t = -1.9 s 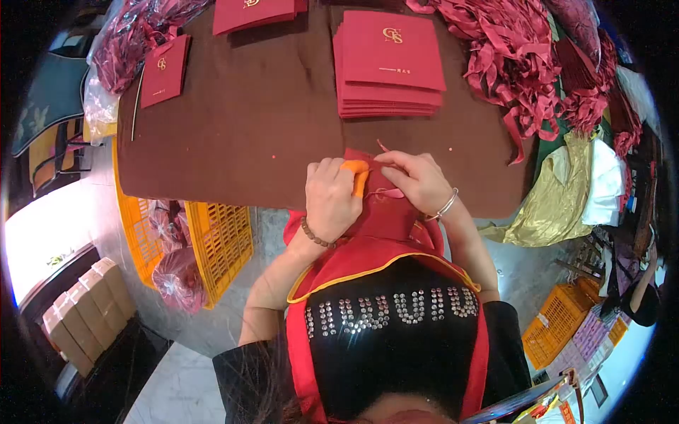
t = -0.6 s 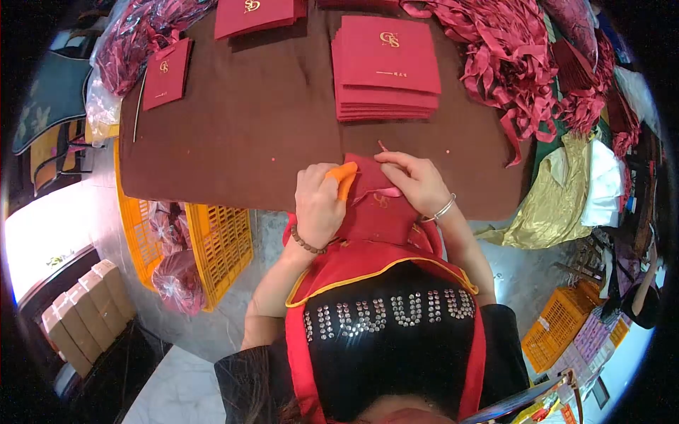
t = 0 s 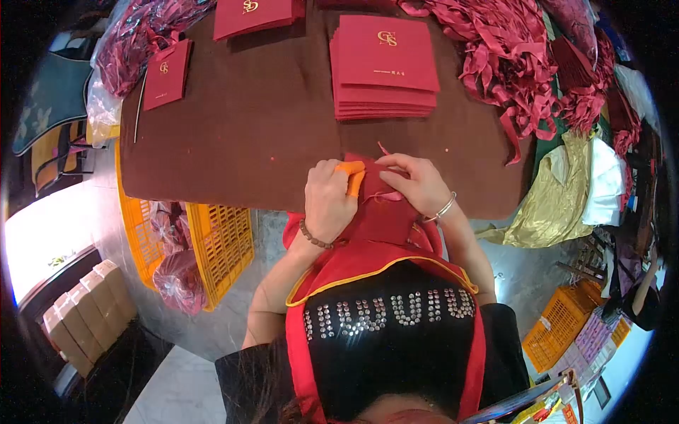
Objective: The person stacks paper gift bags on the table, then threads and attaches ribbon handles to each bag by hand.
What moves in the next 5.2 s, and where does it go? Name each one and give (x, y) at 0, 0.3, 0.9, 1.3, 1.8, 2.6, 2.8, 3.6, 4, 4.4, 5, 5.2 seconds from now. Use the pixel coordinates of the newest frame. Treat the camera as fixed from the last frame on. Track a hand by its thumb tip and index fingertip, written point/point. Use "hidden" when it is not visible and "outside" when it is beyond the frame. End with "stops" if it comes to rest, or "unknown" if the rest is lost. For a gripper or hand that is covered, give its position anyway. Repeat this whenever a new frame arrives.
red satin ribbon: (387, 196) (392, 197) (392, 202) (369, 204) (342, 216) (346, 219) (350, 229) (372, 227) (369, 225) (368, 173) (387, 138) (395, 139)
left hand: (356, 176)/(356, 168) (358, 176)/(360, 172) (360, 187)/(365, 172) (349, 167)/(353, 157) (348, 189)/(350, 191) (347, 199)/(351, 202) (354, 184)/(361, 184) (376, 140)/(377, 142) (381, 151)/(383, 161) (372, 133)/(368, 140) (294, 81)/(295, 63) (318, 142)/(334, 130)
right hand: (384, 175)/(378, 166) (392, 170)/(378, 168) (388, 180)/(378, 169) (383, 186)/(374, 172) (369, 205)/(360, 192) (372, 210)/(366, 198) (374, 207)/(367, 195) (416, 181)/(426, 148) (394, 219)/(395, 184) (379, 228)/(386, 171) (390, 207)/(400, 155) (400, 191)/(412, 136)

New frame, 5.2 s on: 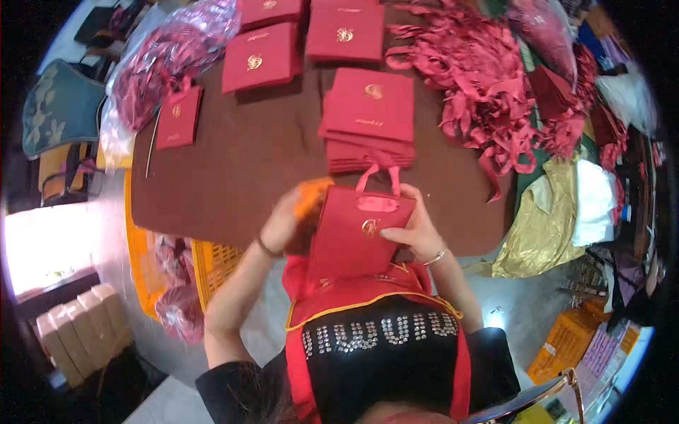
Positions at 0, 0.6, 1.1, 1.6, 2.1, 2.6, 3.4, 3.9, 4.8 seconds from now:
red satin ribbon: (379, 189) (351, 152) (352, 166) (352, 166) (343, 165) (362, 162) (359, 182) (350, 206) (359, 199)
red satin ribbon: hidden hidden (459, 190) (390, 221) (323, 195) (269, 198) (287, 192) (290, 214) (298, 208)
left hand: (312, 193)/(326, 182) (335, 220)/(312, 181) (368, 244)/(373, 215) (337, 269)/(323, 201) (251, 192)/(252, 166) (190, 193)/(174, 173) (331, 225)/(329, 208) (343, 249)/(343, 237) (366, 234)/(368, 227)
right hand: (382, 234)/(394, 185) (479, 185)/(489, 173) (423, 221)/(415, 212) (381, 202)/(375, 189) (382, 177)/(378, 166) (401, 171)/(396, 164) (384, 212)/(382, 198) (389, 235)/(391, 221) (401, 224)/(399, 224)

